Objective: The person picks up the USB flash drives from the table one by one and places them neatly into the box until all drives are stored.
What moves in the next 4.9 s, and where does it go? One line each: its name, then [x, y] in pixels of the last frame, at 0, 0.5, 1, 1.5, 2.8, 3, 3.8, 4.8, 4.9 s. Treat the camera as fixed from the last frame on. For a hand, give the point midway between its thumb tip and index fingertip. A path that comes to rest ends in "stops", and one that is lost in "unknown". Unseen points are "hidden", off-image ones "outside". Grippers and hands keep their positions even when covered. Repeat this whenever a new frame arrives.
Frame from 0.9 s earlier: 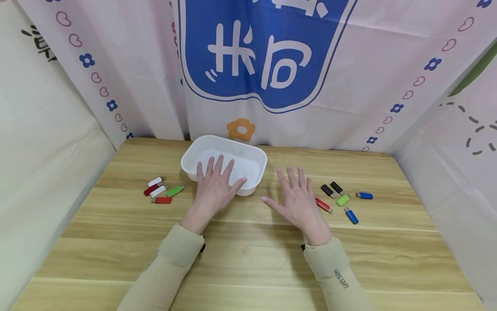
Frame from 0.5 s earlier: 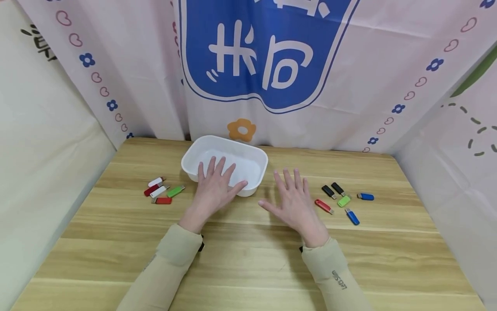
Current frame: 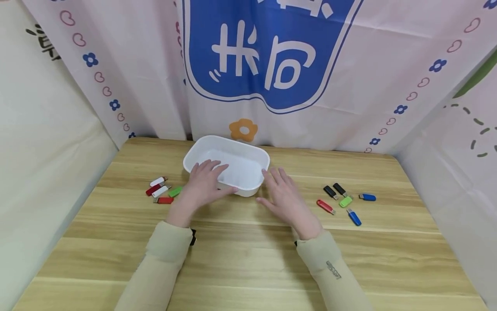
white plastic box: [227, 165] [226, 165] [227, 165] [230, 168] [254, 175] [257, 175] [265, 178] stops
left hand: [226, 177] [209, 180] [201, 178] [203, 183] [226, 193] [231, 196] [240, 199] stops
right hand: [254, 184] [240, 188] [242, 191] [247, 194] [270, 200] [272, 201] [282, 203] stops

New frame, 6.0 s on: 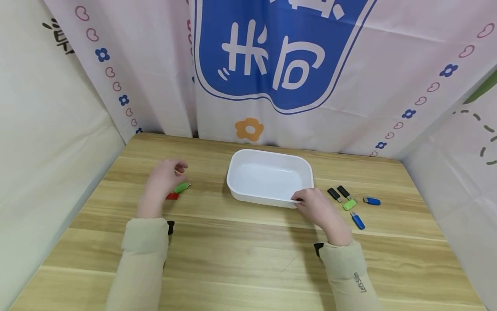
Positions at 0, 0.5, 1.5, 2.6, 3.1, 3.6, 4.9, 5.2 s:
green USB flash drive: [182, 187] [183, 187] [187, 185] [206, 164] [219, 165] [234, 169] [248, 169] [250, 170]
left hand: [180, 172] [174, 185] [179, 185] [197, 166] [210, 166] [225, 169] [240, 171] [243, 171]

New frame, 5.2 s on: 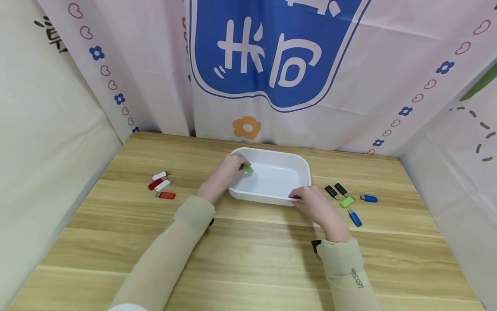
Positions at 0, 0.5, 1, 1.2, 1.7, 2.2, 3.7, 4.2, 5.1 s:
left hand: [240, 169] [241, 169] [237, 167] [236, 167] [236, 168] [236, 168] [233, 161] [207, 166] [164, 191]

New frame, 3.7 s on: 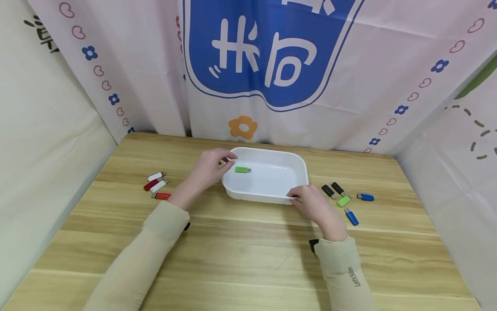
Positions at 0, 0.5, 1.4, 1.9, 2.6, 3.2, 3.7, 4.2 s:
red USB flash drive: [162, 196] [163, 196] [167, 197] [166, 199] [168, 193] [174, 185] [185, 170] [193, 168]
left hand: [229, 161] [203, 167] [159, 192] [156, 195] [161, 199] [169, 187] [178, 171] [185, 168]

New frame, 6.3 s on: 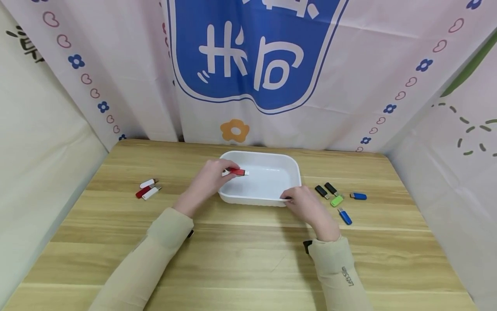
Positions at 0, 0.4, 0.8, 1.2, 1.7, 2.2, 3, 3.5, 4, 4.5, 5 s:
red USB flash drive: [239, 172] [246, 170] [250, 170] [253, 170] [255, 173] stops
left hand: [232, 173] [239, 172] [243, 171] [246, 172] [248, 174] [247, 176] [248, 176] [248, 175] [247, 171] [241, 170] [214, 174]

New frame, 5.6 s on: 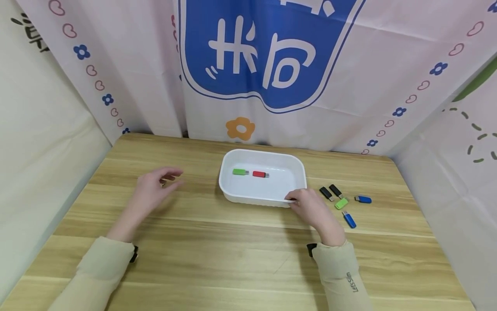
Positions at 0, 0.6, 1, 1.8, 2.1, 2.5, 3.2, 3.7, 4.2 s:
white USB flash drive: [154, 189] [154, 189] [155, 188] [158, 189] [165, 188] [180, 176] [204, 169] [224, 168] [245, 168]
left hand: [177, 177] [148, 187] [148, 191] [152, 190] [159, 189] [171, 179] [195, 169] [217, 169] [238, 170]

